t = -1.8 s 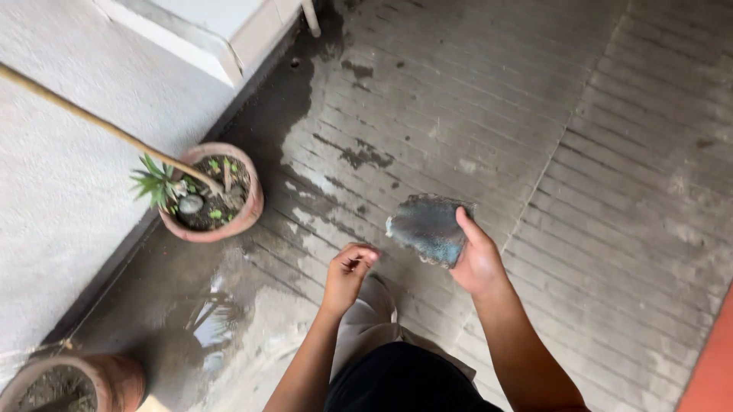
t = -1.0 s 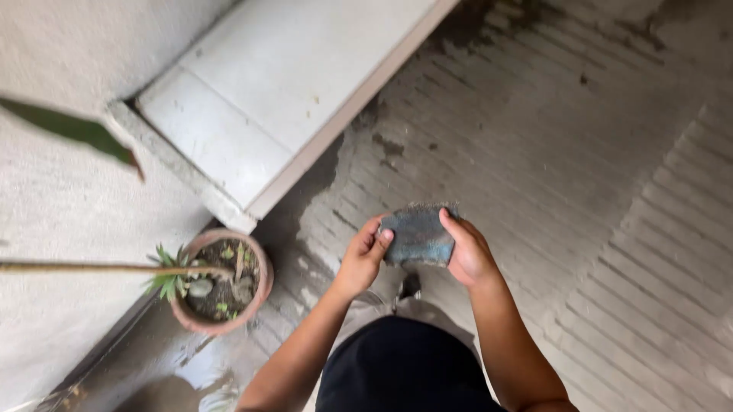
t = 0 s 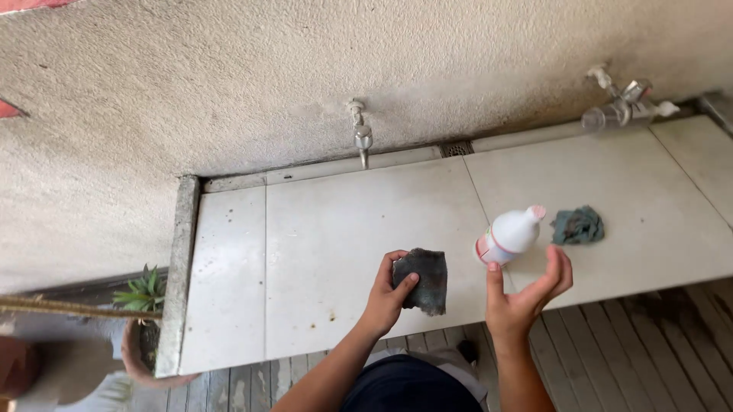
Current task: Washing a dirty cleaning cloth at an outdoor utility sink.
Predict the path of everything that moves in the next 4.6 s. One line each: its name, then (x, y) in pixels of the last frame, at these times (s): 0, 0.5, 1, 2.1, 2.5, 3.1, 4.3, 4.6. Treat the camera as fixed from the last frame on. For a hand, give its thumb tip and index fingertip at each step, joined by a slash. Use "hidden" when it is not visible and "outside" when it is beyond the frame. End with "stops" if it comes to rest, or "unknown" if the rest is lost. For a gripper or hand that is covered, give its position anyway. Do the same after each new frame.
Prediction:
dirty blue-gray cleaning cloth: (421, 280) (483, 249) (465, 272) (350, 241) (360, 199) stops
white plastic bottle with red label: (507, 237) (512, 230) (502, 233) (532, 210) stops
left hand: (416, 274)/(410, 256) (478, 250)/(464, 235) (463, 269)/(444, 255) (333, 246)/(332, 227) (344, 204)/(340, 184) (364, 202)/(349, 180) (365, 208)/(369, 190) (365, 210)/(369, 192)
right hand: (493, 262)/(550, 248) (505, 219)/(510, 206) (501, 214)/(502, 208) (360, 221)/(354, 219) (370, 197)/(372, 192) (361, 132)/(364, 126) (366, 135)/(362, 134) (367, 135)/(362, 134)

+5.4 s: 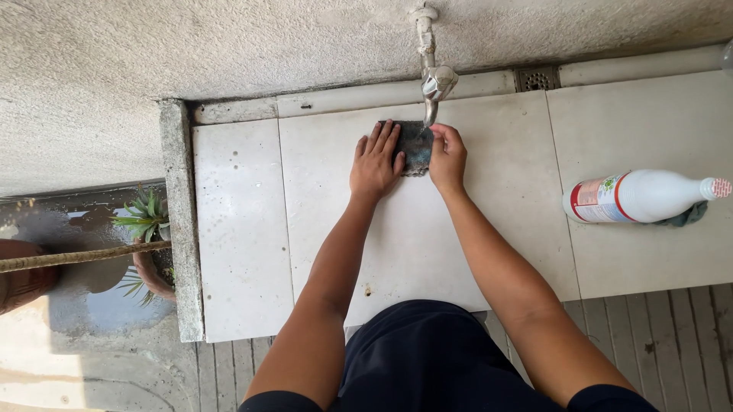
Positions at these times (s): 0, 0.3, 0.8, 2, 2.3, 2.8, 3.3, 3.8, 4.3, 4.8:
dirty blue-gray cleaning cloth: (411, 147) (403, 145) (405, 140) (406, 147) (414, 146) (400, 136) (393, 130) (404, 140) (398, 136) (393, 137)
left hand: (401, 154)/(396, 124) (402, 156)/(392, 124) (401, 152)/(390, 119) (387, 145)/(385, 118) (391, 140)/(396, 110) (450, 161)/(437, 126) (441, 144)/(425, 117) (396, 141)/(381, 113) (457, 159)/(452, 123) (428, 125)/(424, 104)
right hand: (437, 132)/(432, 125) (408, 131)/(396, 115) (437, 98)/(424, 83) (440, 126)/(419, 116) (434, 146)/(434, 127) (416, 153)/(440, 124) (421, 152)/(438, 124) (424, 147)/(437, 122) (417, 155)/(436, 124) (422, 155)/(437, 124)

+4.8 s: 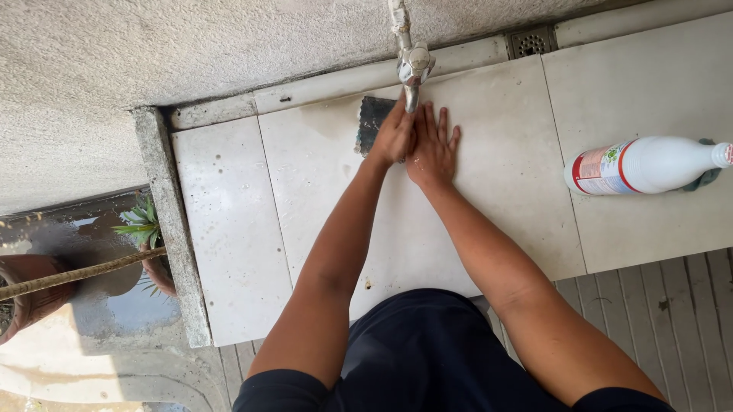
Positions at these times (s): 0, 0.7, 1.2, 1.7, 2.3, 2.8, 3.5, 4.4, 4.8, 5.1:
dirty blue-gray cleaning cloth: (377, 124) (390, 128) (391, 134) (406, 136) (390, 132) (394, 131) (376, 136) (384, 136) (382, 135) (377, 132)
left hand: (412, 108)/(406, 85) (372, 99)/(362, 77) (381, 159)/(369, 130) (381, 140)/(368, 110) (377, 126)/(362, 97) (378, 126)/(364, 96) (415, 124)/(412, 99) (341, 116)/(328, 94) (392, 123)/(388, 94) (408, 111)/(399, 86)
right hand: (409, 139)/(422, 105) (411, 131)/(418, 106) (411, 134)/(418, 107) (376, 114)/(358, 105) (408, 95)/(391, 84) (416, 99)/(404, 83) (410, 130)/(414, 103) (407, 134)/(414, 106) (407, 131)/(418, 100) (413, 137)/(422, 102)

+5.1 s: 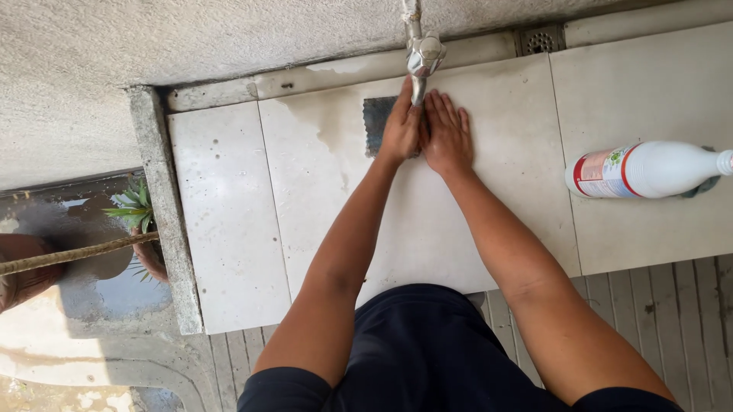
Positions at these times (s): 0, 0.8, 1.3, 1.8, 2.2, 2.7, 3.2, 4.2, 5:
dirty blue-gray cleaning cloth: (383, 125) (389, 131) (402, 132) (419, 139) (424, 112) (386, 116) (420, 127) (417, 135) (429, 125)
left hand: (414, 105)/(407, 79) (361, 125)/(350, 108) (400, 96)/(412, 103) (408, 94)/(416, 99) (400, 91)/(412, 102) (389, 101)/(393, 113) (398, 97)/(400, 89) (406, 103)/(418, 117) (417, 106)/(423, 127)
right hand: (418, 132)/(429, 96) (411, 121)/(416, 110) (420, 115)/(413, 106) (427, 94)/(423, 108) (451, 93)/(436, 93) (392, 129)/(393, 130) (434, 96)/(434, 108) (424, 101)/(422, 115) (421, 122)/(429, 130)

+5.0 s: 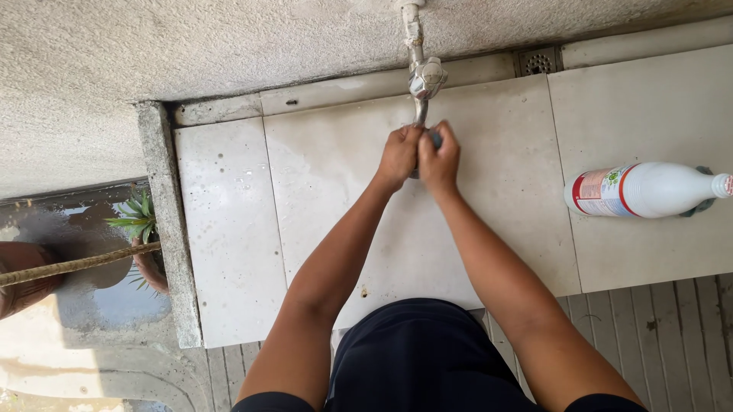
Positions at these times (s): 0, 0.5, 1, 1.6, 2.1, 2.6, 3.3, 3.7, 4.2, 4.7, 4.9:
dirty blue-gray cleaning cloth: (428, 142) (422, 146) (408, 135) (401, 125) (409, 144) (411, 136) (402, 140) (394, 147) (401, 126) (401, 151) (402, 152)
left hand: (417, 122)/(423, 143) (418, 123)/(427, 139) (393, 118)/(388, 112) (395, 162)/(391, 149) (398, 141)/(384, 112) (396, 142)/(392, 128) (381, 140)/(367, 118) (383, 132)/(380, 111) (398, 145)/(382, 108) (390, 147)/(386, 135) (389, 155)/(390, 137)
right hand: (421, 139)/(428, 146) (429, 116)/(431, 122) (417, 131)/(416, 122) (405, 164)/(405, 151) (441, 148)/(441, 129) (419, 151)/(424, 135) (433, 109)/(435, 97) (405, 126)/(395, 116) (429, 89)/(419, 81) (416, 112)/(395, 113) (427, 128)/(420, 128)

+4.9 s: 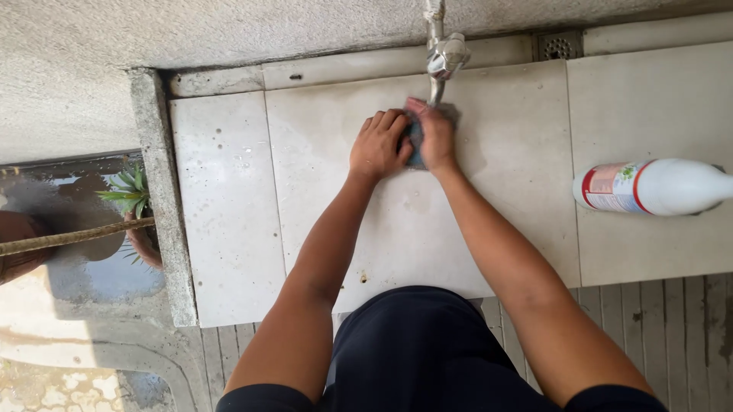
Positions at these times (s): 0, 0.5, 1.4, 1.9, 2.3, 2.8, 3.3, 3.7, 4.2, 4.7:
dirty blue-gray cleaning cloth: (416, 138) (423, 131) (419, 131) (415, 133) (407, 143) (428, 144) (419, 124) (407, 125) (434, 131) (422, 115)
left hand: (403, 140)/(405, 121) (408, 142)/(400, 132) (399, 136)/(405, 112) (398, 127)/(396, 119) (399, 93)/(402, 110) (420, 96)/(424, 109) (387, 97)/(403, 105) (402, 95)/(413, 114) (412, 101)/(426, 113) (391, 104)/(396, 107)
right hand: (444, 114)/(436, 114) (459, 96)/(438, 93) (432, 133)/(447, 126) (432, 115)/(428, 115) (427, 116)/(415, 115) (430, 83)/(425, 96) (449, 107)/(437, 112) (417, 118)/(410, 114) (440, 85)/(433, 100) (442, 107)/(443, 101)

